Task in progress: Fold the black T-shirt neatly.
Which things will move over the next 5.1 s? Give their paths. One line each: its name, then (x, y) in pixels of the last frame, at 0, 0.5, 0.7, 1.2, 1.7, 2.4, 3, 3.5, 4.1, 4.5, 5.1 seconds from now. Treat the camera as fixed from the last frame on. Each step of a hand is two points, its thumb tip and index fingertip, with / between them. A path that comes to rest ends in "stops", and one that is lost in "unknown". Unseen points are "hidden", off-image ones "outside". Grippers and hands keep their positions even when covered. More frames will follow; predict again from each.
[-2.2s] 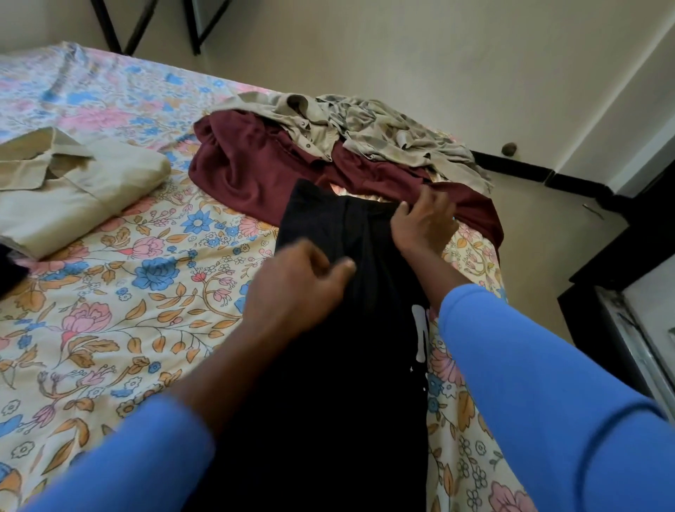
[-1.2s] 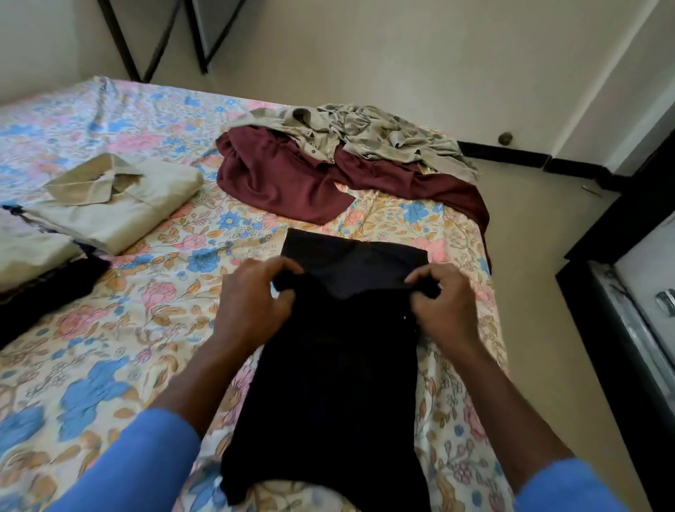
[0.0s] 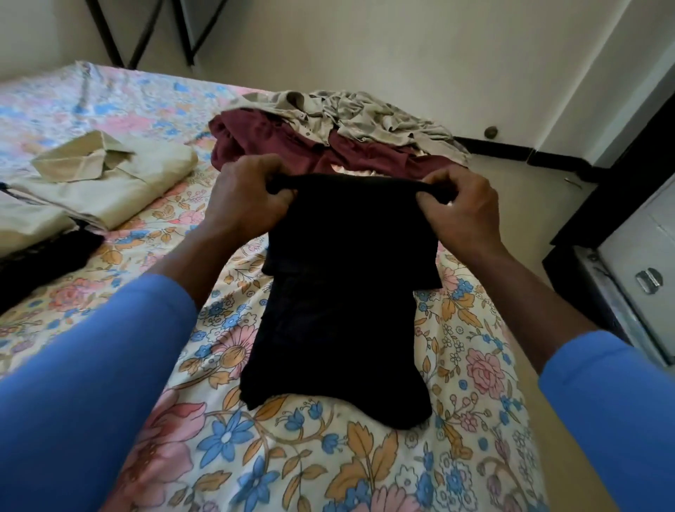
black printed T-shirt: (343, 296) (335, 421) (341, 400) (306, 384) (226, 405) (255, 373) (251, 381) outside hidden hidden outside
left hand: (286, 199)/(290, 188) (288, 348)/(246, 379) (354, 364)/(330, 336) (344, 277)/(338, 325) (217, 281)/(262, 269) (199, 292)/(183, 300) (281, 306)/(267, 253) (135, 308)/(160, 213) unknown
right hand: (424, 198)/(424, 189) (423, 410)/(424, 416) (417, 338)/(442, 341) (372, 256)/(337, 283) (234, 192)/(230, 214) (338, 270)/(356, 289) (323, 340)/(343, 331) (133, 281)/(102, 228) outside outside outside

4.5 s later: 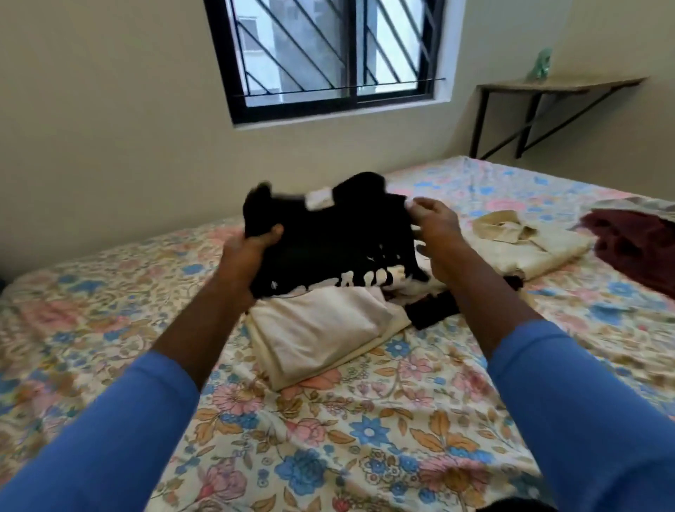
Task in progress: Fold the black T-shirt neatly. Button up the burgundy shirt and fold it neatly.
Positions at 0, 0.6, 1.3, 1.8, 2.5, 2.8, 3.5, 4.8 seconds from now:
black printed T-shirt: (329, 241) (306, 307) (307, 314) (307, 314) (307, 314) (307, 314) hidden hidden
burgundy button-up shirt: (638, 248) (638, 248) (638, 248) outside outside outside outside outside
left hand: (284, 237)/(284, 232) (281, 326)/(275, 318) (451, 322)/(434, 294) (640, 311)/(607, 282) outside outside outside outside
right hand: (404, 205)/(404, 204) (361, 281)/(369, 291) (539, 322)/(535, 327) outside outside outside outside outside

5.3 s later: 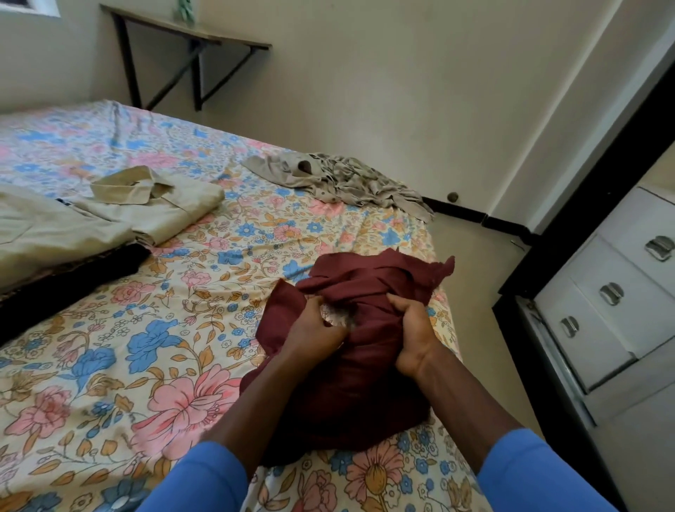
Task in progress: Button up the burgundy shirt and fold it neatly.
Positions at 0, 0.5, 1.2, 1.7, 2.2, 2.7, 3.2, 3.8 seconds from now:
burgundy button-up shirt: (359, 348) (416, 201) (377, 393) (349, 376) (337, 366) (363, 372) (354, 365) (362, 370)
left hand: (343, 329)/(332, 300) outside (327, 333)/(324, 326) (289, 323)/(277, 320) (280, 263)/(280, 272) (321, 323)/(321, 321) (267, 287)/(279, 282) (339, 296)/(322, 255)
right hand: (379, 296)/(356, 299) outside (470, 325)/(462, 328) (454, 318)/(486, 305) (401, 287)/(392, 277) (398, 311)/(424, 288) (357, 316)/(360, 320) (379, 334)/(378, 357)

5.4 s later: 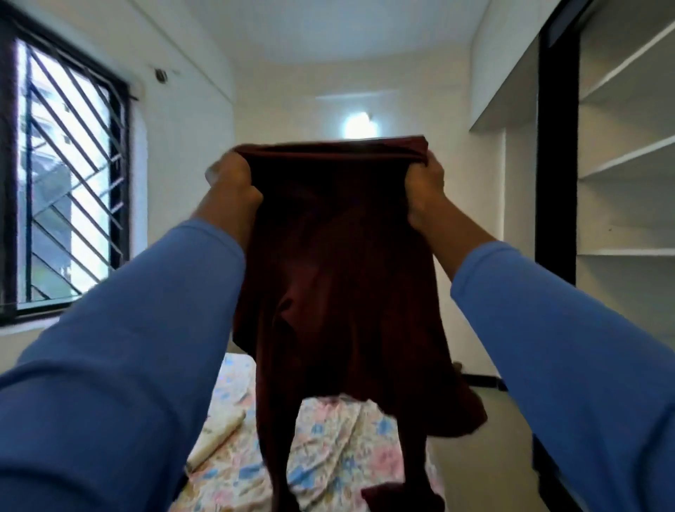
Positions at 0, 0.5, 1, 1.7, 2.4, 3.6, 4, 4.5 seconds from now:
burgundy button-up shirt: (343, 290) (339, 342) (320, 441) outside outside outside outside outside
right hand: (409, 163)/(399, 159) (446, 220)/(439, 222) (365, 416)/(358, 428) (341, 510)/(319, 490) (340, 465)/(334, 467) (388, 464)/(394, 468) outside/(420, 490) outside

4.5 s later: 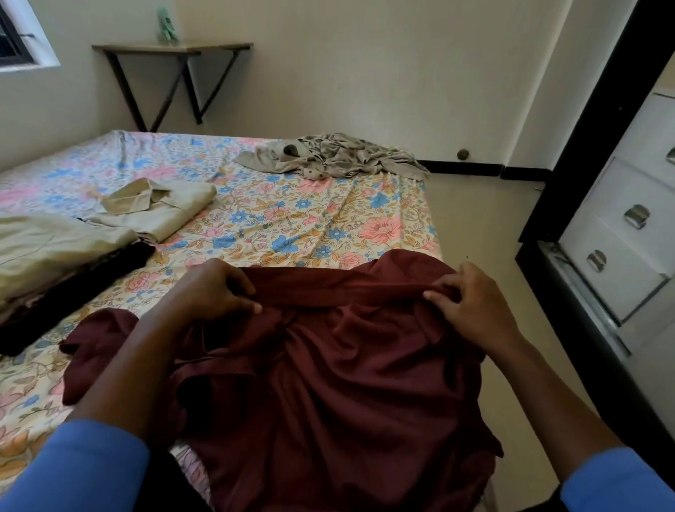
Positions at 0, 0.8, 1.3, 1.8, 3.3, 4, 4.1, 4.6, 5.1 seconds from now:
burgundy button-up shirt: (337, 385) (344, 391) (352, 366) (336, 332) (320, 380) (324, 388) stops
left hand: (259, 306)/(251, 298) (384, 289)/(380, 266) (350, 243)/(344, 229) (289, 237)/(274, 231) (338, 306)/(340, 287) (328, 296)/(329, 293) (332, 304)/(333, 294) (327, 304)/(329, 300) (328, 304)/(324, 300)
right hand: (426, 295)/(432, 289) (388, 269)/(388, 273) (402, 163)/(408, 168) (369, 126)/(381, 129) (341, 298)/(341, 291) (333, 304)/(342, 300) (335, 307)/(343, 302) (332, 312)/(338, 308) (331, 311)/(331, 306)

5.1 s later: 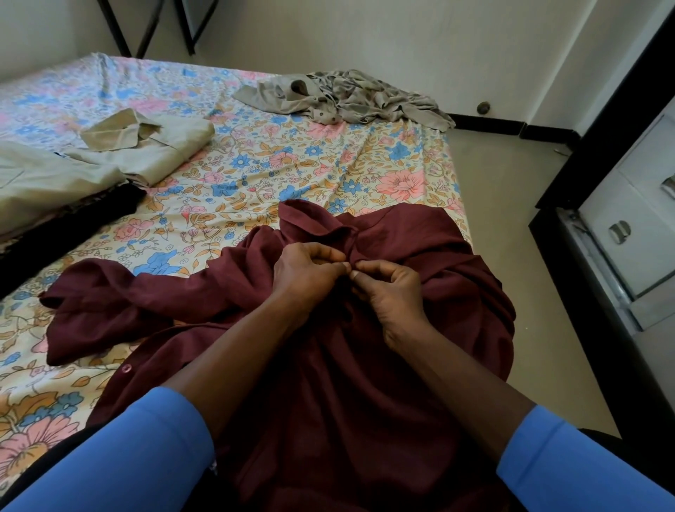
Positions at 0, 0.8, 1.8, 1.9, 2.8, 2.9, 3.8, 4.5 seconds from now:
burgundy button-up shirt: (337, 359) (339, 350) (336, 348) (334, 348) (331, 347) (330, 346) (330, 344) (343, 355)
left hand: (347, 264)/(343, 260) (351, 253)/(344, 252) (355, 251)/(350, 250) (354, 247)/(347, 246) (342, 243)/(330, 236) (343, 241)/(330, 238) (333, 213)/(333, 209) (346, 245)/(347, 238)
right hand: (351, 272)/(352, 268) (356, 265)/(356, 265) (365, 246)/(366, 254) (360, 242)/(359, 251) (354, 242)/(351, 243) (353, 241)/(352, 242) (357, 234)/(352, 215) (376, 244)/(377, 246)

